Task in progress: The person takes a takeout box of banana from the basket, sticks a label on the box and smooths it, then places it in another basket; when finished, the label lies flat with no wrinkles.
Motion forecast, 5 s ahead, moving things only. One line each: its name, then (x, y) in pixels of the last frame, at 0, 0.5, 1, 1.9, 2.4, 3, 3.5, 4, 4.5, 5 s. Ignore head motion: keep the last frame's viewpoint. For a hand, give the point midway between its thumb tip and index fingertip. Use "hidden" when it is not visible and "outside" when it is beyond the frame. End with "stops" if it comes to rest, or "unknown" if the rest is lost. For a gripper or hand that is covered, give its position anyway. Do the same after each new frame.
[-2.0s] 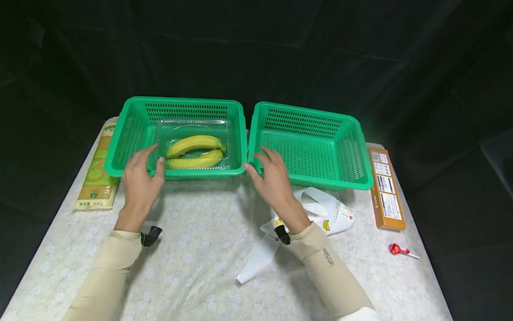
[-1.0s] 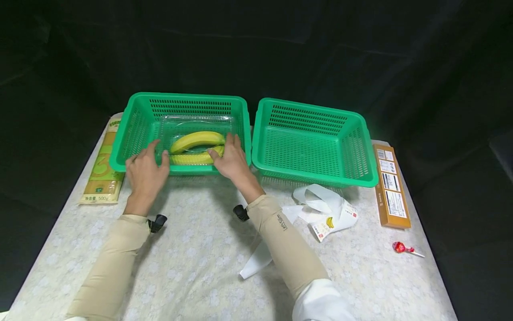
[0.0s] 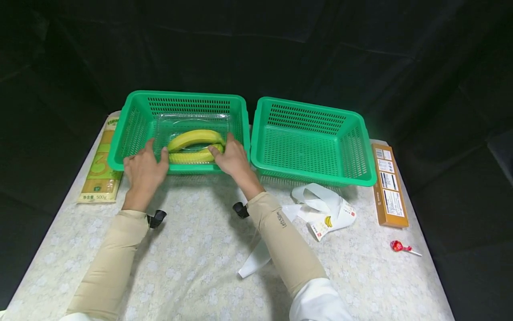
left hand: (173, 143) (169, 141) (166, 142) (165, 141) (164, 141) (164, 142) (162, 143) stops

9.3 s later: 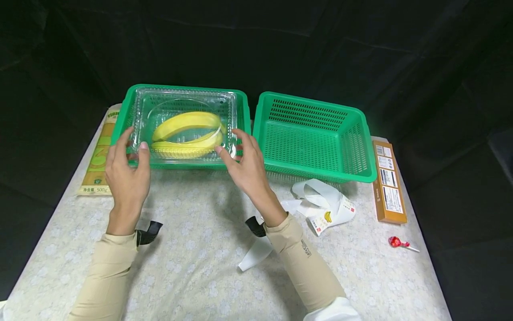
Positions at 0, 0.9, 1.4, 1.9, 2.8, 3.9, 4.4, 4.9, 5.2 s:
clear plastic takeout box of bananas: (184, 125) (184, 128) (184, 130) (183, 132) (182, 135) (183, 139) (183, 139) (186, 140) (188, 138)
left hand: (154, 136) (152, 138) (152, 139) (151, 140) (150, 145) (151, 149) (152, 150) (154, 151) (157, 151)
right hand: (235, 139) (235, 142) (235, 143) (235, 145) (234, 150) (235, 153) (236, 153) (238, 154) (240, 152)

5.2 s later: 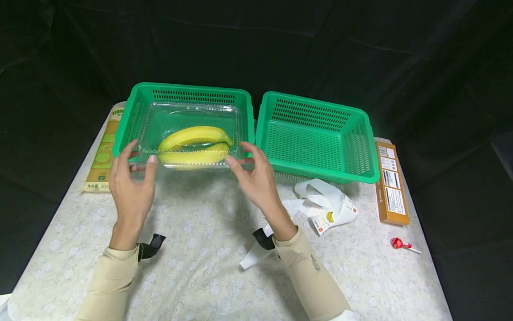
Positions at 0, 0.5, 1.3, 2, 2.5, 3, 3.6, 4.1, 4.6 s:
clear plastic takeout box of bananas: (192, 136) (193, 137) (196, 146) (196, 151) (201, 158) (204, 163) (209, 177) (212, 188) (217, 202)
left hand: (161, 149) (158, 155) (162, 152) (164, 156) (168, 162) (171, 167) (175, 183) (179, 194) (187, 204)
right hand: (244, 151) (249, 154) (254, 153) (253, 160) (255, 170) (258, 176) (262, 193) (263, 205) (264, 213)

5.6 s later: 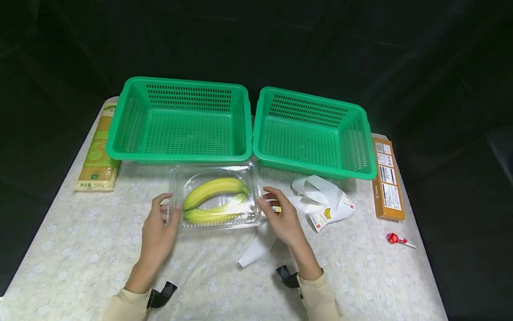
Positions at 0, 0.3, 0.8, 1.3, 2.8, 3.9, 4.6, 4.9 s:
white sticker label with banana picture: (277, 211) (277, 211) (279, 213) (275, 215) (227, 212) (225, 210) (220, 192) (217, 191)
left hand: (190, 197) (190, 196) (190, 196) (190, 196) (245, 225) (237, 213) (228, 195) (227, 190)
right hand: (271, 192) (288, 193) (283, 204) (285, 207) (243, 210) (237, 190) (233, 180) (232, 178)

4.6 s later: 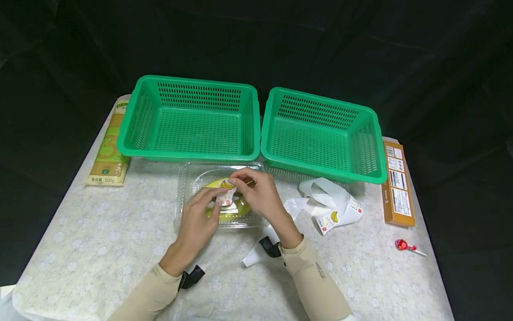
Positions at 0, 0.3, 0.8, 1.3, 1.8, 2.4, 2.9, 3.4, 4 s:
right hand: (241, 179) (239, 177) (240, 178) (240, 177) (238, 177) (238, 178) (238, 186) (239, 205) (239, 212)

